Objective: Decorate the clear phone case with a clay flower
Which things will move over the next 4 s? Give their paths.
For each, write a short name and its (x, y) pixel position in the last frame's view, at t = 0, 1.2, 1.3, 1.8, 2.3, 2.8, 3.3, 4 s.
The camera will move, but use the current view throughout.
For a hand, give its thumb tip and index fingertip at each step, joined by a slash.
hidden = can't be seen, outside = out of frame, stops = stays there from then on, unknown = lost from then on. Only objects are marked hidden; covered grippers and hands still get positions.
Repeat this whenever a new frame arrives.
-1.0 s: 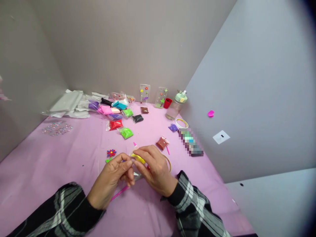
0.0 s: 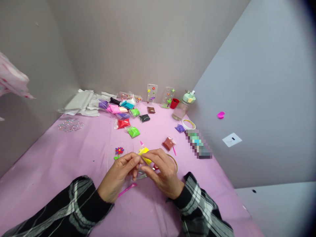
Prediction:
left hand: (142, 156)/(141, 166) (141, 154)/(138, 168) (141, 155)/(138, 168) (143, 158)/(141, 163) (145, 160)/(142, 160) (141, 156)/(139, 165) (144, 159)/(143, 162) (143, 158)/(140, 163)

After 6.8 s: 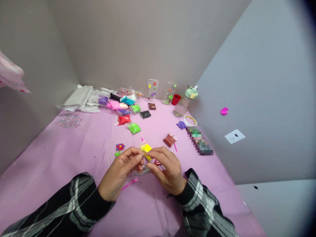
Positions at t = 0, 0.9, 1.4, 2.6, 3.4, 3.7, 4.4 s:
left hand: (145, 155)/(144, 158) (147, 158)/(142, 156) (146, 156)/(144, 155) (140, 150)/(141, 166) (147, 158)/(143, 162) (146, 158)/(147, 155) (141, 151)/(143, 166)

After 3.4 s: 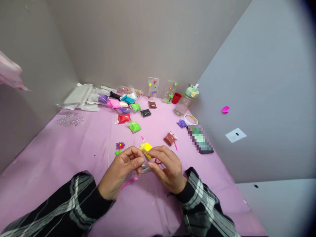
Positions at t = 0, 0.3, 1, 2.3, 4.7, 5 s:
left hand: (148, 157)/(143, 161) (146, 157)/(147, 154) (142, 150)/(143, 164) (152, 162)/(151, 171) unknown
right hand: (148, 163)/(147, 155) (148, 162)/(146, 153) (149, 162)/(146, 154) (151, 163)/(147, 154) (208, 136)/(205, 129) (206, 136)/(203, 129)

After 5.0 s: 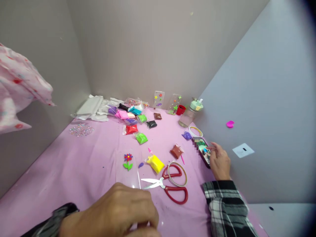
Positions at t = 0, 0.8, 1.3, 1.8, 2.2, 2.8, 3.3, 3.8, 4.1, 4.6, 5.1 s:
tiny purple clay petal: hidden (160, 216) hidden hidden hidden hidden hidden (149, 188) (141, 166) (137, 166) (136, 166)
left hand: (153, 234)/outside (160, 217)/(165, 221) (168, 229)/(155, 232) (162, 219)/(155, 226) (159, 213)/(161, 222) (158, 210)/(162, 218) (158, 212)/(163, 220) (152, 189)/(149, 188) (142, 169)/(139, 169) (137, 165)/(137, 163) (134, 160)/(133, 172)
right hand: (213, 150)/(209, 143) (211, 150)/(207, 143) (215, 151)/(212, 143) (229, 156)/(225, 147) (225, 168)/(220, 159) (219, 158)/(214, 149) (213, 156)/(209, 145) (185, 162)/(178, 155) (146, 167)/(138, 162) (142, 168)/(137, 163) (140, 172)/(137, 165)

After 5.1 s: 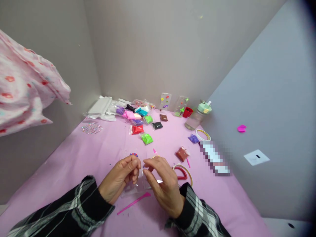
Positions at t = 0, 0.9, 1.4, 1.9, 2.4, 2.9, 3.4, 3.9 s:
tiny purple clay petal: (142, 164) (138, 164) (143, 166) (145, 169) (145, 170) (126, 150) (129, 153) (136, 157)
left hand: (140, 159)/(138, 170) (141, 158)/(143, 166) (144, 166)/(144, 158) (143, 162)/(144, 159) (146, 168)/(145, 161) (128, 146)/(130, 150) (131, 149)/(130, 155) (137, 158)/(135, 155)

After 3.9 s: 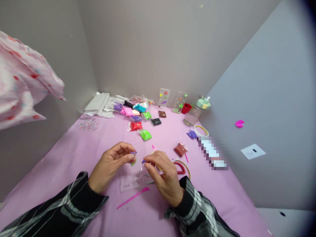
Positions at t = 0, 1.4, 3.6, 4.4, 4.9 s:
tiny purple clay petal: (134, 153) (139, 158) (134, 155) stops
left hand: (135, 154)/(134, 151) (137, 156)/(135, 165) (122, 148)/(121, 149) (121, 150)/(120, 150) (119, 158)/(120, 153)
right hand: (147, 163)/(143, 162) (140, 160)/(137, 160) (136, 154)/(135, 155) (134, 154)/(135, 156) (145, 158)/(140, 157)

